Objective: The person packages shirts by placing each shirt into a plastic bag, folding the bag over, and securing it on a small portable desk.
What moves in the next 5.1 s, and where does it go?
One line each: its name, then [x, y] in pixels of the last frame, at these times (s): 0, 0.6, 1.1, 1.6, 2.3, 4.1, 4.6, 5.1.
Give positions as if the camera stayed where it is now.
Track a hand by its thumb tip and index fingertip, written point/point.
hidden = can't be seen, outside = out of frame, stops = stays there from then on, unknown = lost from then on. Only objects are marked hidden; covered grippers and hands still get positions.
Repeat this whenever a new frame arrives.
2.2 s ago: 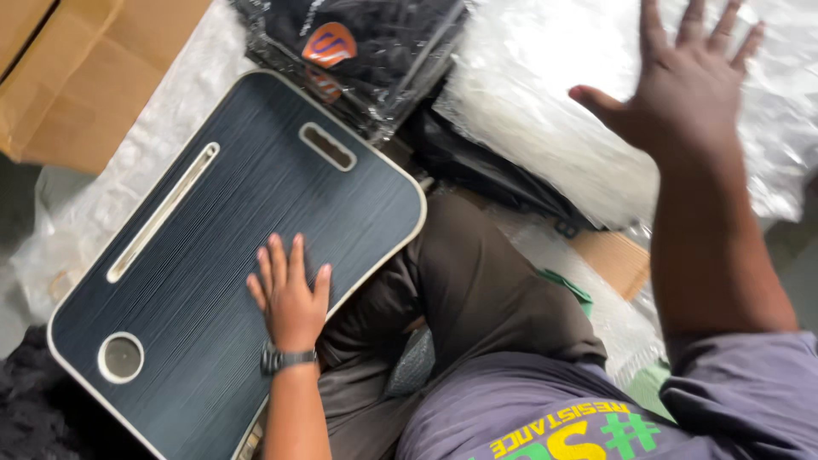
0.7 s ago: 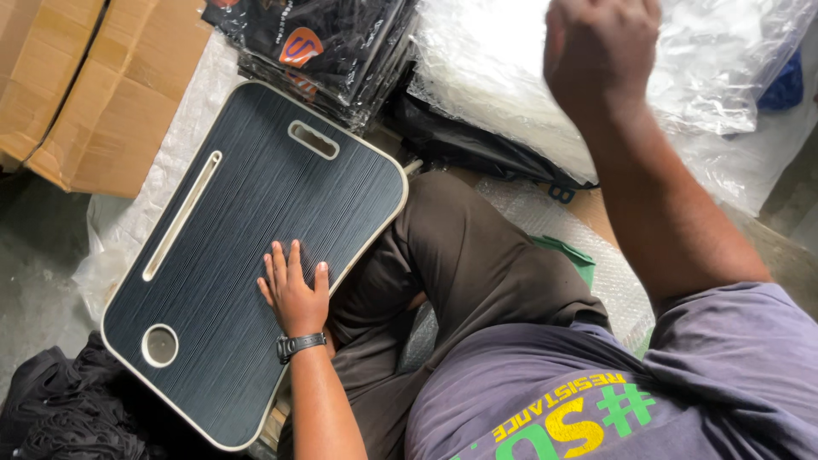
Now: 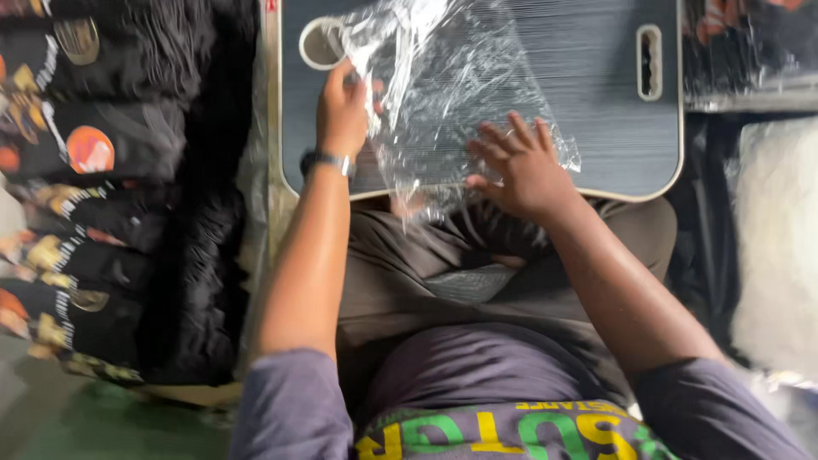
clear plastic bag: [454, 102] [497, 76] [488, 66] [504, 86] [506, 89] [502, 55] stops
folded black printed shirt: [83, 141] [83, 141] [83, 141] [83, 141] [83, 141] [105, 109] [67, 81] outside
left hand: [363, 81]/[353, 57] [486, 86]/[484, 37] [487, 84]/[484, 35] [489, 86]/[486, 39] [494, 86]/[488, 37] unknown
right hand: [467, 187]/[472, 141] [527, 129]/[534, 105] [580, 137]/[572, 141] [582, 211]/[568, 206] [459, 231]/[461, 175] [166, 72]/[125, 53] unknown

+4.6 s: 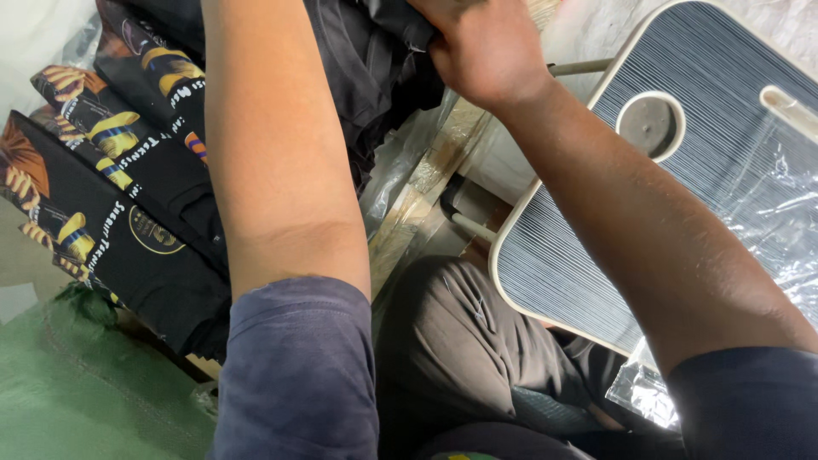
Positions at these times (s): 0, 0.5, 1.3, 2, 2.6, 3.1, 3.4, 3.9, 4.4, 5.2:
clear plastic bag: [760, 230] [760, 230] [760, 230] [760, 230] [760, 230] [760, 230] [737, 263] [791, 266] outside outside
folded black printed shirt: [404, 61] [600, 94] outside outside outside outside outside outside outside outside

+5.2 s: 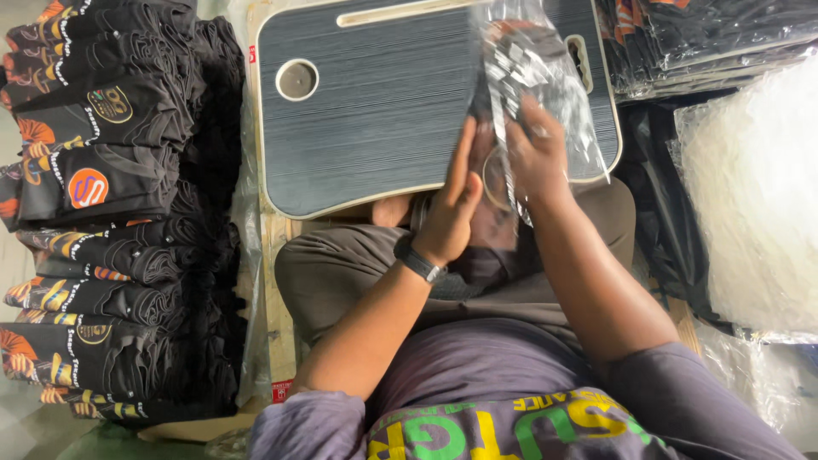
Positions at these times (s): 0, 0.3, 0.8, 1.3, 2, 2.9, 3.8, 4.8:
clear plastic bag: [534, 96] [507, 92] [477, 104] [464, 104] [460, 103] [440, 81] [438, 91] [444, 94]
folded black printed shirt: [509, 141] [488, 117] [439, 126] [428, 128] [448, 121] [438, 86] [436, 92] [442, 94]
left hand: [478, 174]/[473, 122] [433, 176]/[440, 151] [417, 155]/[432, 143] [410, 138]/[412, 147] [400, 118]/[398, 139] [388, 191]/[379, 162] [403, 202]/[391, 165] [389, 172]/[384, 156]
right hand: [499, 118]/[501, 103] [469, 121]/[461, 90] [431, 132]/[433, 110] [422, 161]/[419, 143] [463, 137]/[468, 92] [428, 148]/[421, 103] [472, 206]/[473, 162] [524, 156]/[528, 142]

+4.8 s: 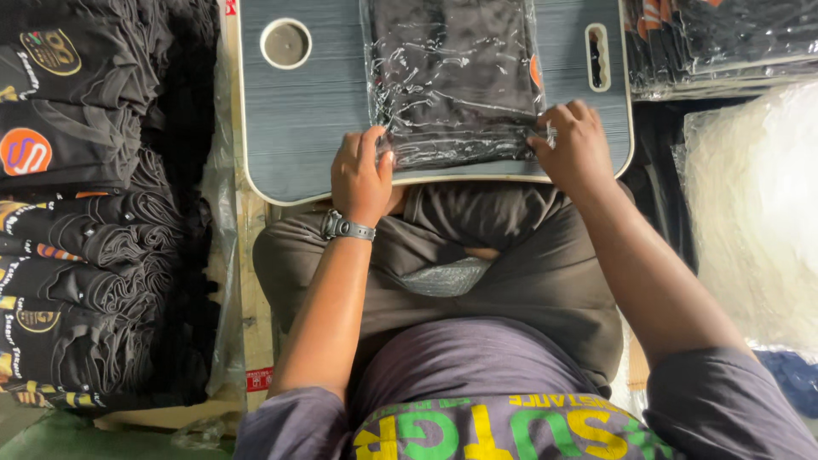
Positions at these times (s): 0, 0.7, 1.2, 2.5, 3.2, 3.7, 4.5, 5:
clear plastic bag: [454, 70] [455, 71] [452, 63] [443, 84] [438, 80] [458, 109] [591, 57] hidden
folded black printed shirt: [454, 70] [455, 71] [452, 63] [443, 84] [438, 80] [458, 109] [591, 57] hidden
left hand: [388, 153]/[385, 135] [385, 160]/[383, 143] [382, 162]/[384, 143] [436, 10]/outside [367, 6]/outside [370, 89]/[365, 72] [496, 14]/[488, 22] unknown
right hand: [534, 147]/[540, 132] [398, 188]/[379, 153] [539, 189]/[556, 130] outside outside [499, 191]/[475, 157] [791, 111]/outside outside

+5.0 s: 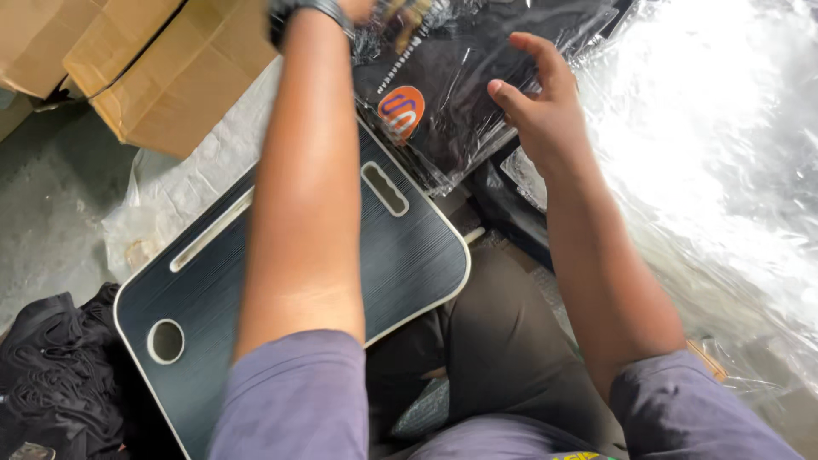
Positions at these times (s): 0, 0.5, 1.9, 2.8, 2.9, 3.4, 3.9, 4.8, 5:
clear plastic bag: hidden hidden [346, 310] [277, 297] [273, 295] [272, 301] [282, 276] [281, 293] [275, 298]
right hand: [495, 87]/[508, 49] [519, 132]/[555, 66] [313, 422]/[271, 397] [329, 319]/[326, 314] [326, 317]/[327, 316] [390, 370]/[386, 367] [294, 289]/[282, 259] [264, 260]/[244, 225] [267, 262]/[255, 235]

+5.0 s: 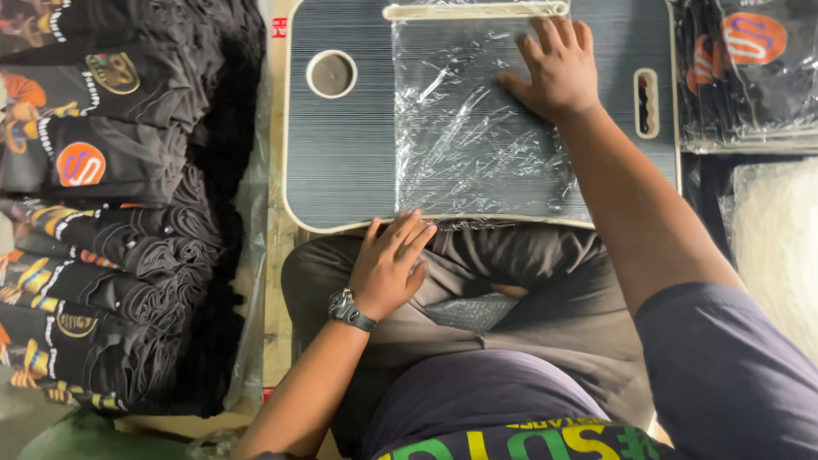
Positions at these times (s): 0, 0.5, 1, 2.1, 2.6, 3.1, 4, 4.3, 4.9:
clear plastic bag: [483, 112] [483, 81] stops
folded black printed shirt: [100, 79] [100, 79] [100, 79] [133, 74] [203, 114] [459, 285] [645, 296] [647, 315] [661, 368]
left hand: [426, 260]/[435, 228] [392, 232]/[387, 204] [90, 153]/[57, 140] [52, 119]/[103, 109] [218, 165]/[222, 132] [412, 351]/[372, 271] [624, 301]/[618, 281] [619, 364]/[599, 323] [652, 359]/[601, 359]
right hand: [499, 75]/[522, 39] [518, 125]/[505, 89] [293, 91]/[277, 61] [151, 56]/[164, 58] [276, 183]/[253, 90] [471, 276]/[471, 267] [657, 364]/[683, 254] [668, 316]/[654, 276] [639, 367]/[624, 303]

